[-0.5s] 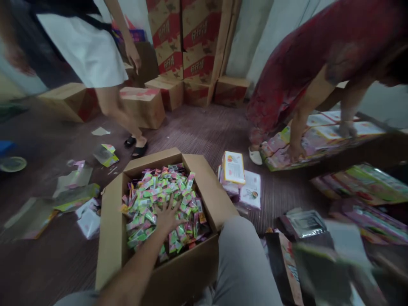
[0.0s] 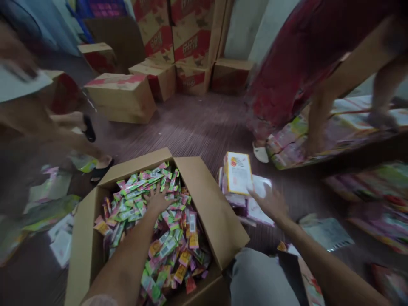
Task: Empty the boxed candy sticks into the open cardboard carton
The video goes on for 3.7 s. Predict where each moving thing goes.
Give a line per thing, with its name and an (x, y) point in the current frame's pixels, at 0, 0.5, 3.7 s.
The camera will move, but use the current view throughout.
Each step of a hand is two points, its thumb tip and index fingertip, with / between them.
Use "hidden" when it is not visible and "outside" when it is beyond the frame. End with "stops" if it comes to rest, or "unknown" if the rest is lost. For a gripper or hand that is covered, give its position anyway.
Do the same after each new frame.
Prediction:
yellow, pink and white candy box: (238, 174) (237, 173) (120, 230)
left hand: (176, 197)/(166, 187) (173, 199)/(167, 186) (83, 235)/(105, 217)
right hand: (237, 185)/(249, 180) (236, 176)/(235, 165) (132, 270)/(148, 206)

